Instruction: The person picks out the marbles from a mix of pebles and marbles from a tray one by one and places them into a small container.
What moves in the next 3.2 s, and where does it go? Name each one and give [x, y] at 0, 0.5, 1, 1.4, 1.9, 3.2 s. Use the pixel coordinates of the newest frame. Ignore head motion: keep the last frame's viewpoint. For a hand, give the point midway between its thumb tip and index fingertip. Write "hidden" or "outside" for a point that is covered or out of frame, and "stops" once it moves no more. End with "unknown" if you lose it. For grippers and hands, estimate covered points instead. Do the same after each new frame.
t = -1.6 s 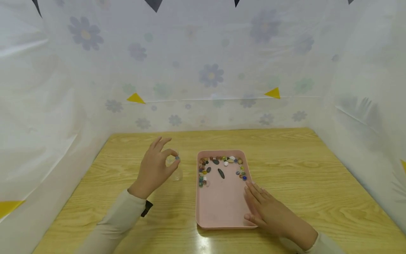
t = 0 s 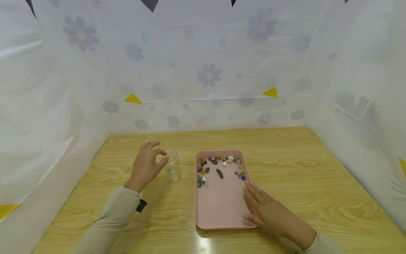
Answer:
left hand: [169, 157] [169, 157] [180, 156] [201, 179] [203, 186] [202, 185]

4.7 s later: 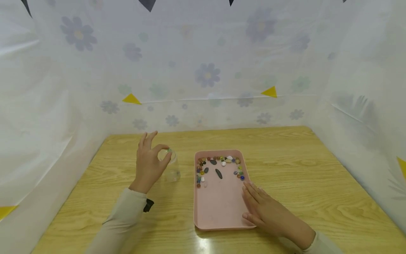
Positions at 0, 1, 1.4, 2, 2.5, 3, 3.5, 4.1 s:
green glass marble: [169, 151] [165, 158] [166, 157] [176, 171] stops
left hand: [171, 152] [166, 156] [167, 156] [167, 155] [185, 161] [204, 179] [202, 182] [201, 182]

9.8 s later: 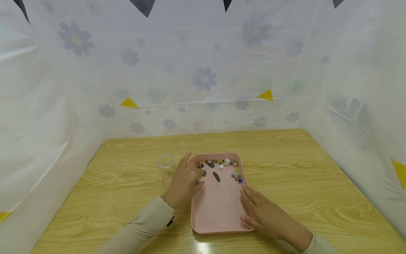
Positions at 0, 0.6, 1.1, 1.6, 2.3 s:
left hand: [204, 178] [200, 182] [195, 184] stops

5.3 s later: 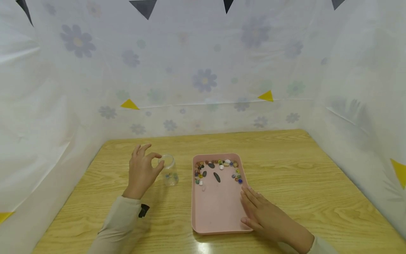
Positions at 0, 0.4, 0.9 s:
left hand: [163, 160] [176, 156] [213, 159]

